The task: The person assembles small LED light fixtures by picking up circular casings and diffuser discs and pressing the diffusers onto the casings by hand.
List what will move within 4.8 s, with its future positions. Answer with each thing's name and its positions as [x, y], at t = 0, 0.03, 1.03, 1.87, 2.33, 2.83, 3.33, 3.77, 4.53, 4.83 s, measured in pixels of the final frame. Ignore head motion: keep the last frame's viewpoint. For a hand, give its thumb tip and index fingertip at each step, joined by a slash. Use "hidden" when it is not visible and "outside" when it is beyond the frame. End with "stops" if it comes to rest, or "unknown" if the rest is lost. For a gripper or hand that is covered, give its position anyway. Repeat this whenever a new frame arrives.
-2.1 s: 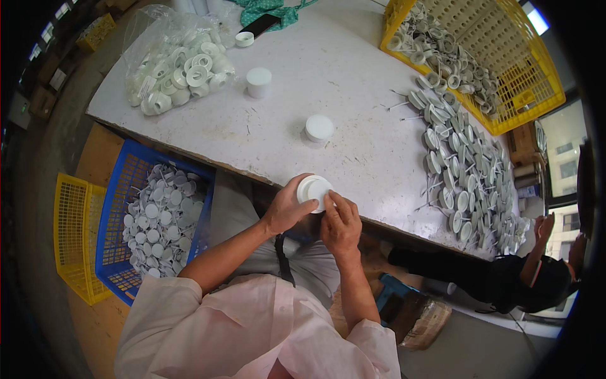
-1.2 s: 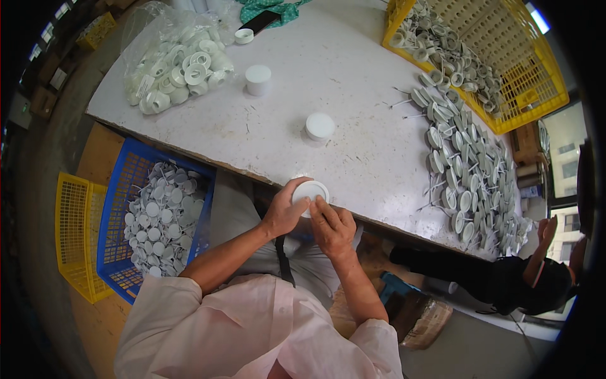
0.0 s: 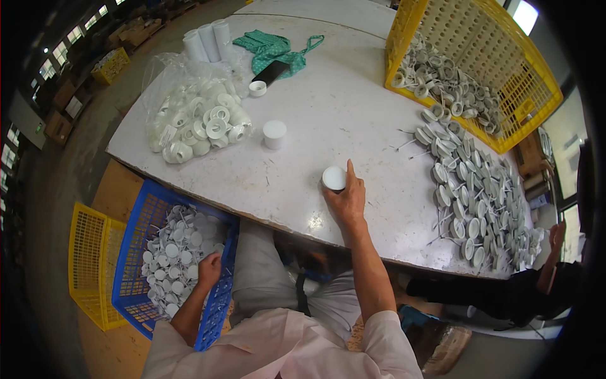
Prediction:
tall stack of white diffuser discs: [275, 134] [275, 134] [275, 134] [280, 135] [294, 148] stops
left hand: [216, 261]/[215, 257] [225, 258]/[225, 254] [263, 134]/[256, 132] [273, 128]/[271, 124] [286, 144]/[285, 140] [269, 142]/[275, 140] [295, 164]/[275, 132] [290, 165]/[271, 129] [296, 161]/[274, 131] [302, 162]/[278, 132]
right hand: [326, 188]/[352, 164] [326, 188]/[352, 163] [353, 234]/[375, 212] [353, 232]/[362, 215] [352, 233]/[361, 217] [350, 233]/[357, 220] stops

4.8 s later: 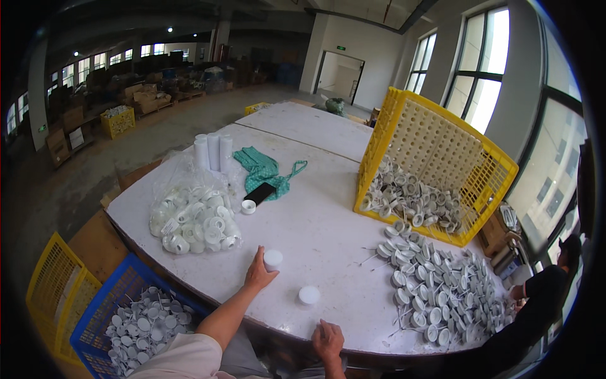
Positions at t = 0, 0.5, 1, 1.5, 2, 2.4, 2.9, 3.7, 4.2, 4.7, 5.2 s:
right hand: [319, 329]/[321, 323] [316, 329]/[318, 323] [316, 329]/[317, 324] [316, 329]/[317, 323] [314, 331]/[316, 323] [312, 330]/[314, 323] [311, 331]/[315, 323] [315, 331]/[317, 324] [325, 310]/[329, 307] [317, 294]/[320, 293] [327, 292]/[325, 289]

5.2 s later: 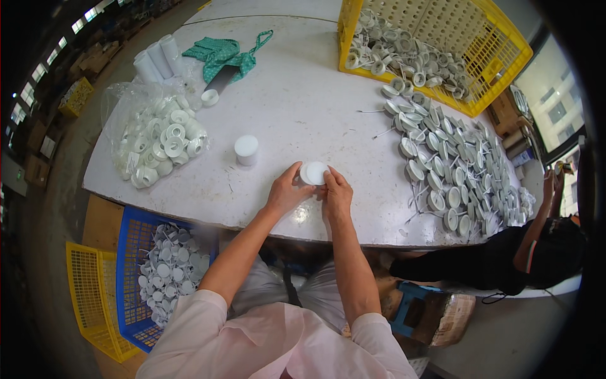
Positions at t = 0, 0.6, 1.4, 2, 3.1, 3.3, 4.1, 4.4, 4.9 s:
white diffuser disc: [317, 173] [336, 184] [334, 224] [359, 230] [343, 241] [341, 242] [372, 251] [375, 255] [375, 223]
white round LED casing with wire: hidden hidden hidden hidden hidden hidden [339, 137] [340, 136] [358, 214]
left hand: [312, 191]/[298, 163] [314, 188]/[299, 163] [324, 230]/[326, 223] [315, 184]/[323, 178] [338, 236]/[336, 237] [337, 234]/[335, 237] [355, 150]/[320, 137] [352, 143]/[323, 128] [364, 231]/[353, 194]
right hand: [327, 174]/[325, 170] [343, 189]/[340, 182] [347, 225]/[345, 217] [363, 235]/[368, 223] [350, 239]/[349, 239] [348, 241]/[344, 243] [376, 253]/[373, 254] [380, 256]/[379, 259] [381, 222]/[379, 217]

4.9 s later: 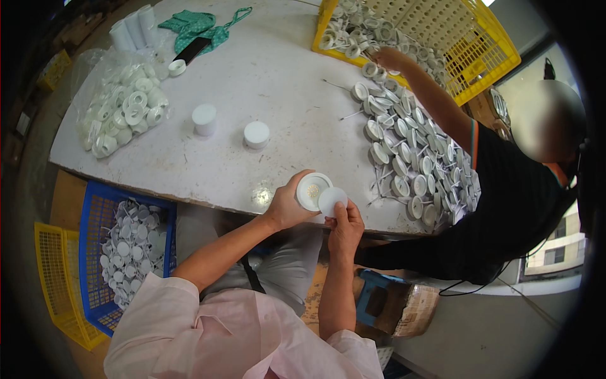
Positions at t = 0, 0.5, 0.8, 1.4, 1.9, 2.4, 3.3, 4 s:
white diffuser disc: [332, 202] [305, 203] [303, 205] [297, 206] [289, 207] [248, 215] [126, 263] hidden
white round LED casing with wire: [313, 191] [303, 203] [301, 205] [297, 206] [289, 207] [247, 214] [125, 263] hidden
white diffuser disc: hidden hidden hidden hidden hidden hidden [261, 134] [277, 147]
left hand: [320, 210]/[310, 170] [303, 222]/[301, 186] [299, 212]/[299, 187] [292, 210]/[293, 187] [285, 210]/[287, 189] [248, 205]/[248, 197] [129, 266]/[120, 260] [164, 245]/[165, 240]
right hand: [339, 202]/[337, 196] [312, 206]/[315, 197] [307, 205]/[312, 198] [303, 206]/[306, 201] [295, 206]/[299, 203] [259, 210]/[259, 207] [265, 137]/[274, 134] [284, 148]/[284, 151]

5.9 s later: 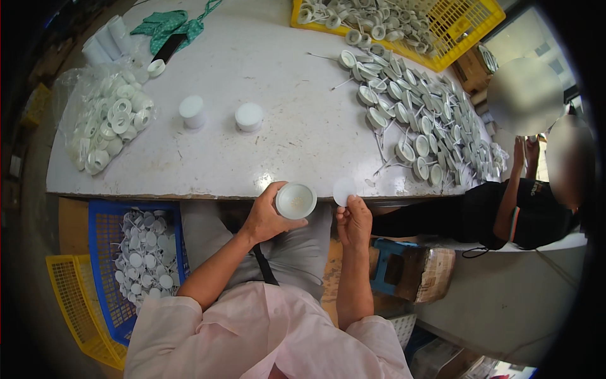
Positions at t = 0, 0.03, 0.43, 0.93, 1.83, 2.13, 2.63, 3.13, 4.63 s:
white diffuser disc: [345, 191] [343, 192] [313, 200] [292, 201] [286, 204] [286, 202] [277, 203] [267, 204] hidden
white round LED casing with wire: [295, 201] [294, 201] [290, 199] [290, 202] [284, 203] [284, 202] [275, 203] [264, 202] hidden
white round LED casing with wire: hidden hidden hidden hidden hidden hidden hidden [285, 103] [253, 177]
left hand: [306, 222]/[294, 186] [304, 222]/[291, 186] [298, 222]/[285, 180] [292, 211]/[283, 185] [284, 205]/[279, 186] [285, 205]/[280, 186] [277, 204]/[271, 188] [267, 203]/[262, 187] [249, 216]/[232, 179]
right hand: [352, 196]/[348, 199] [350, 196]/[346, 199] [320, 202]/[318, 198] [301, 204]/[303, 196] [295, 205]/[302, 202] [296, 204]/[303, 200] [285, 204]/[294, 204] [275, 203]/[283, 205] [270, 207]/[269, 206]

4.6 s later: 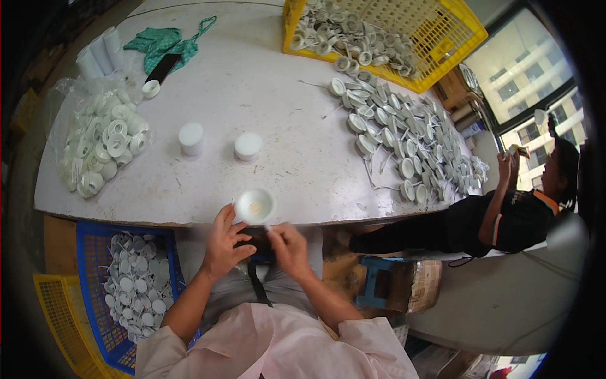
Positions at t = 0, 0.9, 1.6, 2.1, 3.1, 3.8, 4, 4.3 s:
white round LED casing with wire: [255, 206] [195, 223] [223, 233] [251, 216] [261, 223] [264, 231] [265, 232] [246, 235]
white diffuser disc: hidden [250, 143] [275, 149] [287, 206] [260, 223] [263, 231] [264, 234] [246, 235]
left hand: [251, 244]/[233, 207] [217, 229]/[187, 208] [242, 246]/[216, 218] [260, 234]/[246, 201] [259, 225]/[256, 206] [265, 233]/[261, 214] [265, 234]/[262, 216] [242, 228]/[246, 218]
right hand: [270, 234]/[269, 233] [269, 171]/[275, 170] [284, 149]/[282, 156] [293, 211]/[291, 203] [277, 241]/[263, 226] [274, 225]/[279, 227] [272, 228]/[279, 231] [255, 228]/[263, 230]

